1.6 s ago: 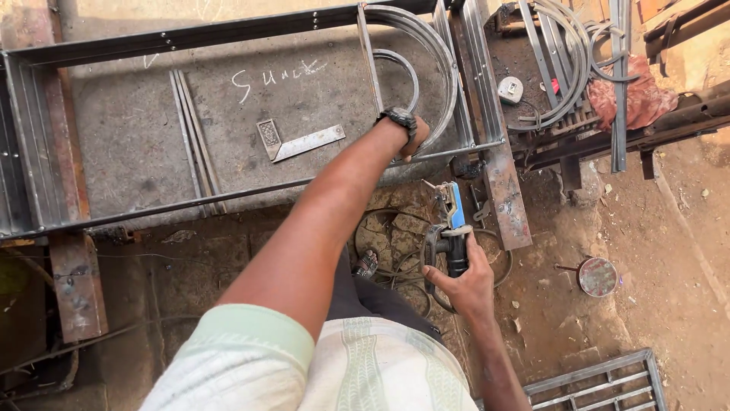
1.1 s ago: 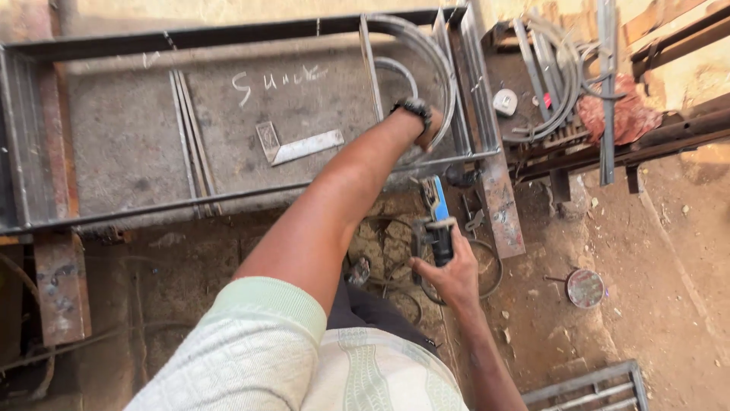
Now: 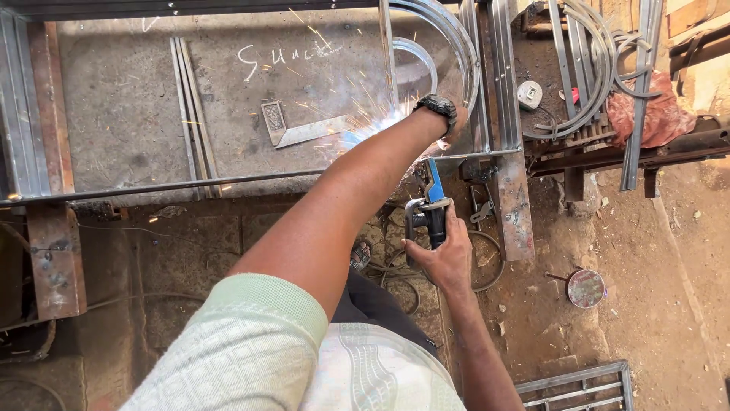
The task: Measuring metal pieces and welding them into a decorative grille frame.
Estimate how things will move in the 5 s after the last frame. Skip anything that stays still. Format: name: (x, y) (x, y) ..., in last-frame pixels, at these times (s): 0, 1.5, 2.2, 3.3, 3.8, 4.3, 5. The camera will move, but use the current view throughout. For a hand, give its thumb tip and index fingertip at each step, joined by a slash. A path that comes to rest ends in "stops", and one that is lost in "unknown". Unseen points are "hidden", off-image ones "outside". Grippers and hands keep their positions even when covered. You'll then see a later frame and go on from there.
blue and black welding electrode holder: (433, 205) (431, 203) (516, 238) hidden (529, 230) stops
straight flat metal bar: (200, 112) (200, 112) (200, 112) hidden (112, 126) (431, 84) (483, 94)
small semicircular metal strip: (626, 89) (626, 89) (626, 89) (626, 89) (637, 80) (656, 84) (620, 155)
left hand: (443, 142)/(449, 129) (440, 148)/(445, 127) (334, 124)/(330, 103) unknown
right hand: (404, 245)/(453, 201) (402, 243)/(451, 199) (486, 246)/(517, 231) (553, 209)/(555, 212) (593, 152)/(601, 143) (623, 151)/(627, 150) (559, 239)/(567, 239)

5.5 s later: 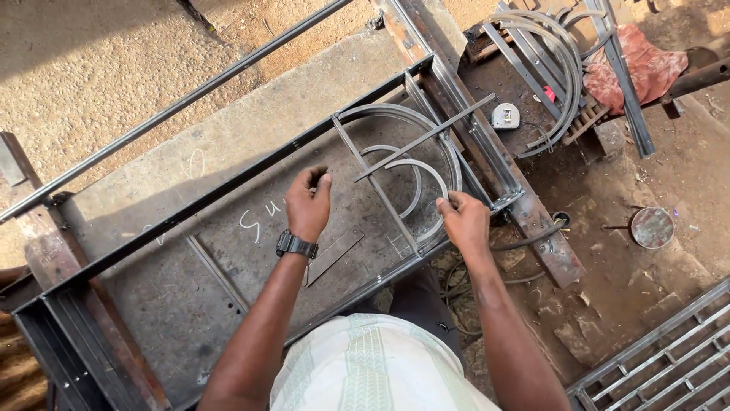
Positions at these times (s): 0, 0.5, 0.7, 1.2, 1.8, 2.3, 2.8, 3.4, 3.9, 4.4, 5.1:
small semicircular metal strip: (431, 171) (434, 167) (422, 152) (414, 150) (416, 158) (414, 157) (416, 159) (419, 159) (421, 159) (421, 162) (424, 168)
white tape measure: (505, 116) (505, 116) (505, 116) (505, 116) (505, 116) (505, 116) (505, 116) (497, 119) (501, 186) (477, 278) (481, 319)
left hand: (329, 176)/(325, 168) (363, 181)/(358, 174) (364, 183)/(359, 177) (354, 166)/(351, 165) (397, 158)/(402, 150) (401, 144)/(396, 145) (400, 141)/(393, 144) (400, 145)/(386, 149) (403, 138)/(393, 139) stops
right hand: (440, 200)/(445, 195) (438, 195)/(444, 194) (423, 177)/(431, 176) (417, 175)/(423, 174) (415, 177)/(420, 174) (413, 177)/(418, 174) (434, 168)/(445, 159) (501, 140)/(489, 111) (487, 200)/(501, 174) (469, 283)/(468, 259) (463, 321)/(474, 314)

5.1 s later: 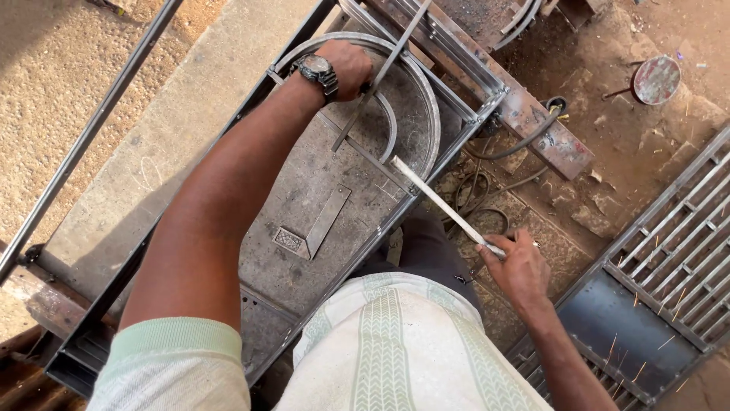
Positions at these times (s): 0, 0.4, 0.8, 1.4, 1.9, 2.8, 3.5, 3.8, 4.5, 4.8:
white tape measure: (496, 248) (493, 249) (495, 249) (410, 192) (390, 175) (381, 170) (379, 172) stops
left hand: (361, 81)/(348, 82) (361, 79)/(345, 81) (365, 85)/(356, 83) (350, 98)/(347, 86) stops
right hand: (478, 255)/(488, 243) (475, 255)/(486, 243) (476, 251)/(485, 241) (396, 198)/(407, 187) (374, 180)/(386, 169) (367, 175)/(378, 165) (365, 178)/(378, 169) (366, 178)/(379, 168) (367, 179)/(380, 169) (371, 186)/(381, 174)

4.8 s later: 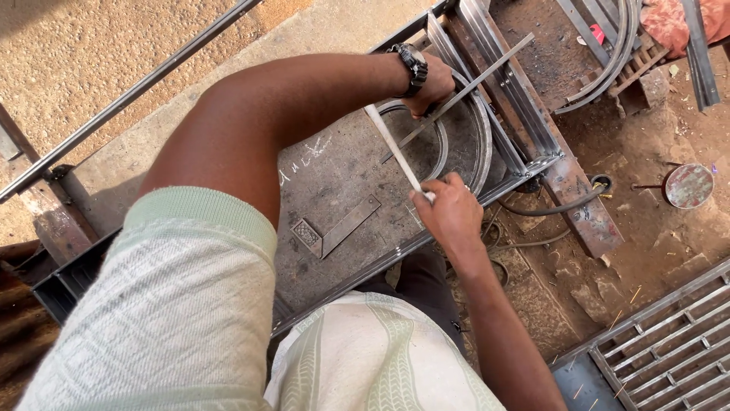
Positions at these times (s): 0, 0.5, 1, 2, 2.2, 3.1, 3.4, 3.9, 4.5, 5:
blue and black welding electrode holder: (601, 184) (601, 184) (601, 184) (601, 184) (601, 184) (598, 187) (597, 188) (624, 164) (531, 251) (456, 247)
small semicircular metal strip: (437, 122) (430, 128) (430, 137) (434, 130) (436, 129) (436, 126) (432, 124) (430, 129) stops
white tape measure: (431, 196) (555, 168) (546, 71) stops
left hand: (413, 116)/(418, 100) (413, 109)/(413, 101) (412, 117)/(405, 108) (415, 109)/(410, 106) (414, 108)/(410, 105) (416, 109)/(411, 104) (415, 110)/(409, 103) (413, 106)/(406, 104) stops
right hand: (413, 202)/(424, 193) (551, 153)/(559, 143) (543, 88)/(555, 76) (418, 189)/(461, 158) (418, 188)/(456, 152) (559, 158)/(597, 145) (606, 160)/(612, 173) (617, 172)/(617, 173) (514, 281)/(526, 252) (428, 293)/(463, 246)

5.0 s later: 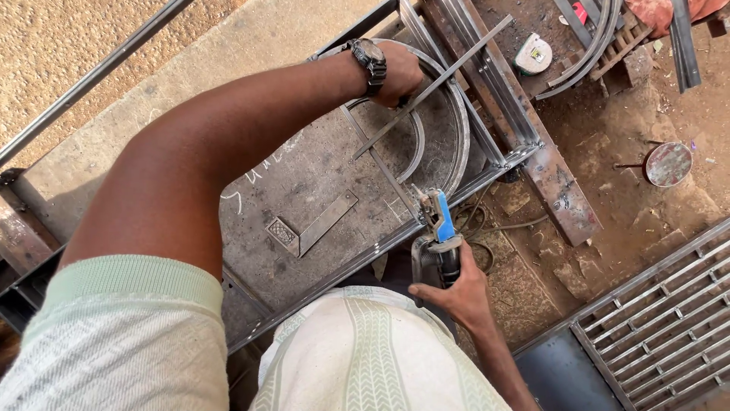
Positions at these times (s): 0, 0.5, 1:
blue and black welding electrode holder: (444, 237) (427, 234) (427, 236)
right hand: (415, 287)/(451, 238) (401, 282)/(442, 229) (399, 280)/(441, 227)

